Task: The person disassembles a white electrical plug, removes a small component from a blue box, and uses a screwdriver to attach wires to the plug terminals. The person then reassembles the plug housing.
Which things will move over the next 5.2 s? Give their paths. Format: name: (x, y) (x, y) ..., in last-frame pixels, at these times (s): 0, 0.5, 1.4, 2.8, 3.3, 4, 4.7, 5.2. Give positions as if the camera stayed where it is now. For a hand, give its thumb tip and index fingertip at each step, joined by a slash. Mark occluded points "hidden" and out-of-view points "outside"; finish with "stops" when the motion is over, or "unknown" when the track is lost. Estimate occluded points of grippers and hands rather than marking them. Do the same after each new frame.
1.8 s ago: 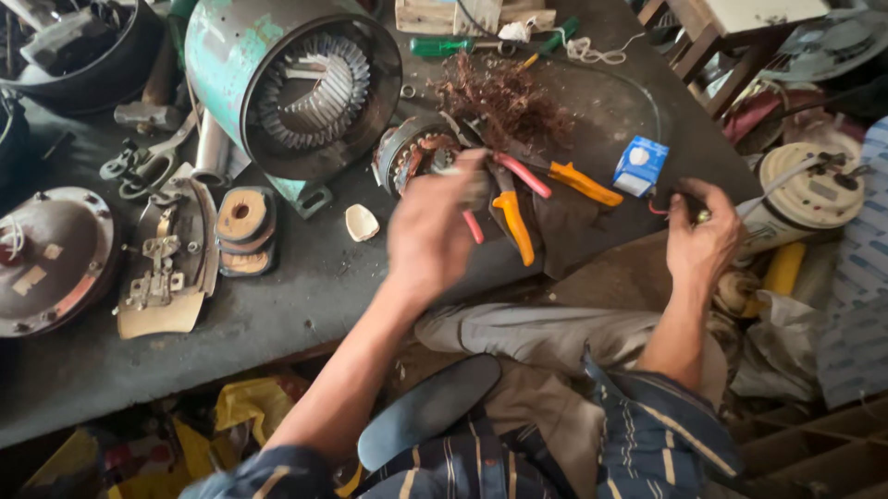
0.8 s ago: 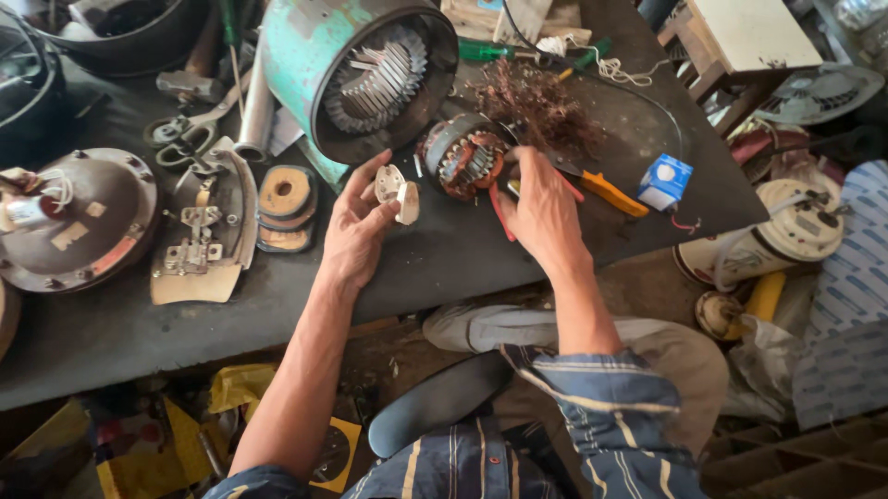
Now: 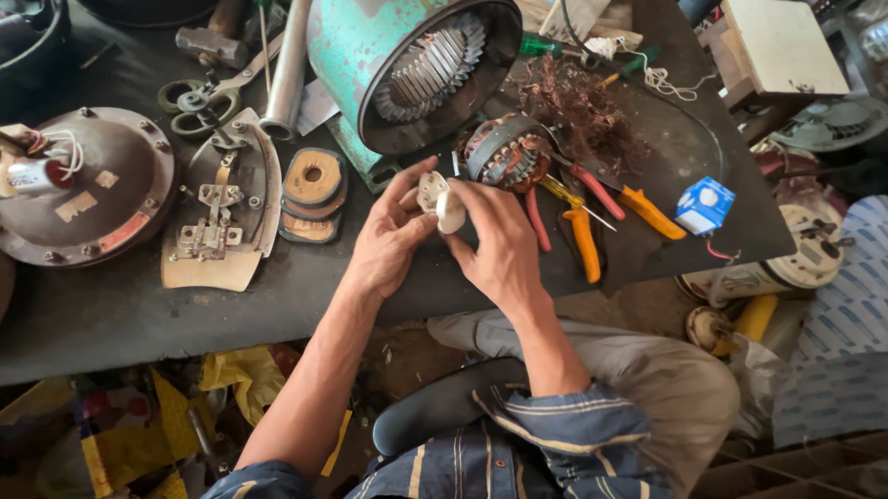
old off-white three-pin plug: (434, 193) (452, 210) (455, 216) (488, 233) (478, 227) stops
left hand: (438, 217)/(433, 159) (463, 231)/(447, 156) (454, 239)/(439, 155) (469, 268)/(468, 174) (465, 263)/(468, 176) (465, 270)/(476, 179) (471, 250)/(452, 165) (469, 250)/(455, 168)
right hand: (446, 232)/(453, 177) (466, 239)/(467, 182) (469, 244)/(468, 193) (482, 236)/(491, 205) (467, 236)/(479, 196) (472, 235)/(481, 204) (482, 245)/(494, 209) (489, 242)/(495, 211)

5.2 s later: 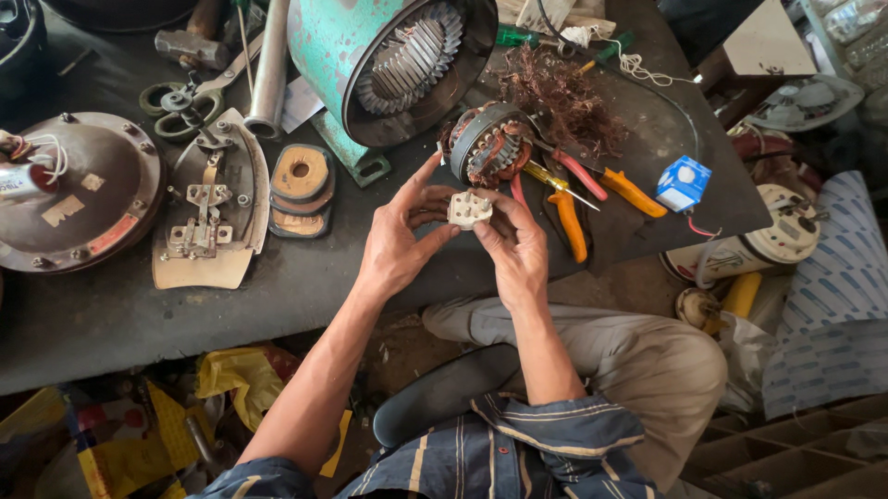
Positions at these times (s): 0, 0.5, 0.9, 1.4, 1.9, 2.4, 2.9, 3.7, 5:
old off-white three-pin plug: (469, 209) (471, 210) (468, 212) (464, 213) (441, 207) (430, 198) stops
yellow-handled screwdriver: (558, 184) (558, 184) (558, 184) (558, 184) (558, 184) (558, 184) (558, 184) (558, 184) (537, 171)
tiny metal screw: hidden hidden hidden hidden hidden hidden (485, 203) (440, 196) hidden
left hand: (457, 233)/(439, 153) (459, 233)/(438, 152) (453, 229)/(436, 159) (449, 227)/(440, 161) (435, 216)/(421, 148) (427, 210)/(411, 147) (426, 208)/(400, 140) (425, 211)/(400, 139) (432, 207)/(400, 141)
right hand: (476, 224)/(480, 194) (480, 225)/(483, 195) (475, 226)/(478, 202) (476, 227)/(475, 208) (517, 213)/(509, 195) (495, 194)/(507, 186) (489, 204)/(491, 195) (445, 204)/(444, 192) (551, 180)/(549, 156)

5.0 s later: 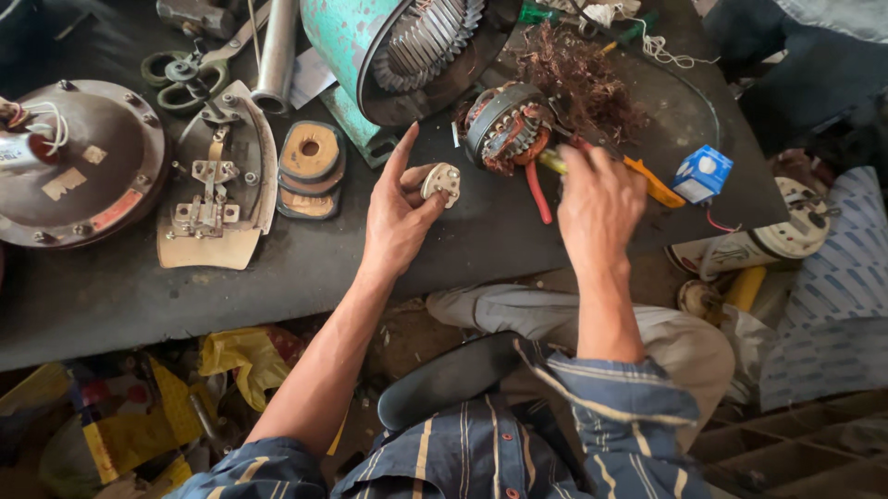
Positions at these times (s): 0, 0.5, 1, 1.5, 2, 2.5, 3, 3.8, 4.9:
yellow-handled screwdriver: (554, 162) (542, 210) (507, 210) (512, 212) (506, 201) (506, 211) (504, 212) (481, 210) (482, 208)
right hand: (567, 171)/(566, 146) (513, 206)/(560, 190) (486, 208)/(519, 198) (490, 211)/(523, 197) (491, 204)/(517, 184) (498, 209)/(517, 199) (489, 217)/(504, 202) (477, 218)/(483, 204) (474, 214)/(493, 208)

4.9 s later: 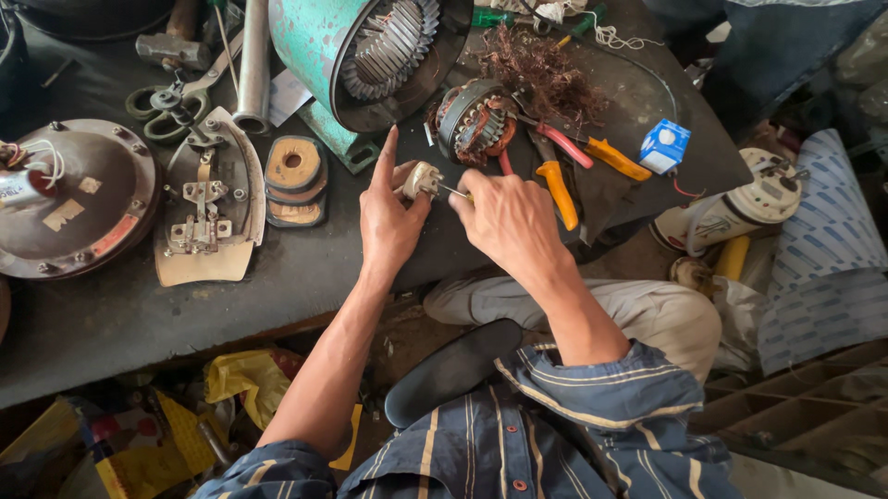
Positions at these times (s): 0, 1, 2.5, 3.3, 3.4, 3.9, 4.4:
old off-white three-pin plug: (422, 182) (421, 181) (421, 181) (423, 185) (423, 186) (412, 177) (402, 168)
yellow-handled screwdriver: (459, 194) (450, 191) (462, 203) (452, 198) (459, 208) (684, 257) (728, 213)
left hand: (422, 192)/(388, 124) (423, 190)/(388, 125) (422, 189)/(387, 127) (426, 194)/(393, 127) (427, 196)/(395, 127) (415, 185)/(413, 159) (427, 189)/(421, 136)
right hand: (453, 201)/(470, 194) (453, 203)/(462, 194) (457, 213)/(459, 193) (457, 208)/(458, 195) (467, 217)/(468, 204) (678, 253)/(688, 237) (683, 219)/(719, 186)

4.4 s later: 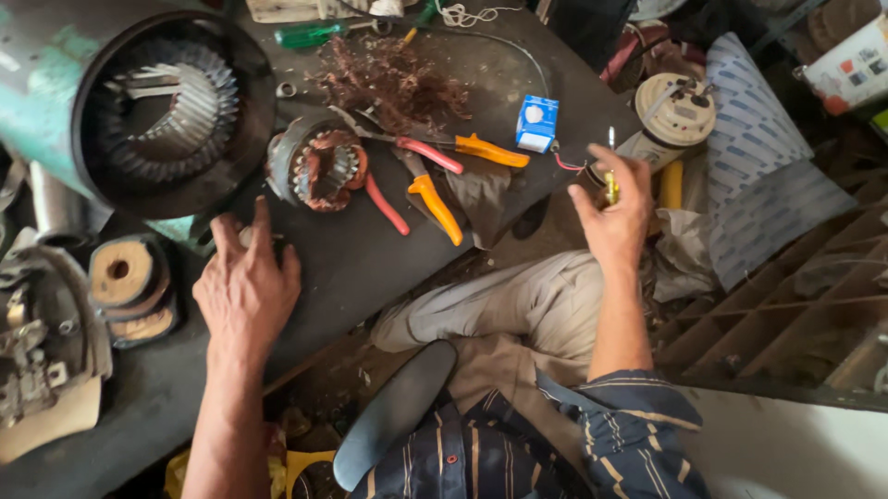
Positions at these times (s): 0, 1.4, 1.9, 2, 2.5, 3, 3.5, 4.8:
yellow-handled screwdriver: (612, 177) (486, 111) (515, 116) (516, 123) (538, 164) (540, 113) (512, 102) (515, 179)
small blue cardboard box: (537, 123) (466, 149) (476, 162) (476, 170) (479, 175) (484, 176) (491, 182) (497, 183)
left hand: (290, 249)/(259, 195) (478, 172)/(467, 96) (483, 181)/(485, 108) (486, 185)/(479, 101) (479, 185)/(482, 109) (482, 190)/(489, 114) (489, 191)/(491, 116) (498, 193)/(485, 106)
right hand: (574, 193)/(595, 152) (472, 194)/(472, 124) (482, 170)/(492, 136) (482, 178)/(486, 145) (527, 169)/(528, 138) (523, 114)/(551, 75) (506, 75)/(509, 49) (485, 193)/(485, 145)

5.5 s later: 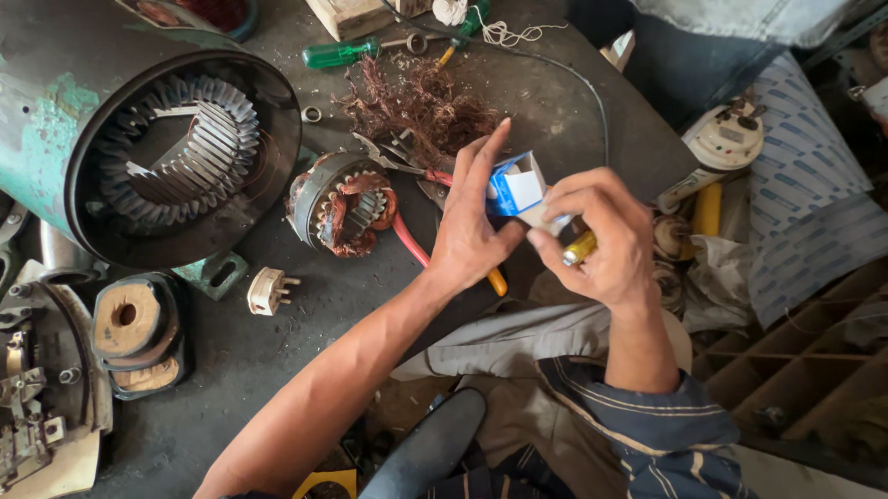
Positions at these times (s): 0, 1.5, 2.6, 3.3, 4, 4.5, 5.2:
yellow-handled screwdriver: (579, 249) (543, 261) (531, 244) (641, 202) (550, 230) (525, 258) (504, 163)
small blue cardboard box: (518, 187) (482, 196) (496, 206) (467, 141) (482, 189) (482, 189) (459, 74)
new white three-pin plug: hidden hidden hidden (575, 163) (505, 174) (476, 149) (471, 162)
red-handled pliers: (402, 180) (402, 180) (402, 180) (402, 180) (402, 180) (402, 180) (396, 143)
orange-handled pliers: (491, 276) (491, 276) (491, 276) (491, 276) (491, 276) (491, 276) (495, 108)
left hand: (517, 224)/(505, 124) (488, 160)/(501, 142) (483, 153)/(496, 124) (481, 153)/(487, 112) (512, 195)/(513, 111) (488, 169)/(479, 88) (484, 178)/(485, 109)
right hand: (532, 227)/(552, 209) (528, 234)/(513, 225) (501, 230)/(506, 206) (602, 179)/(605, 158) (532, 192)/(531, 174) (488, 289)/(518, 171) (501, 185)/(471, 99)

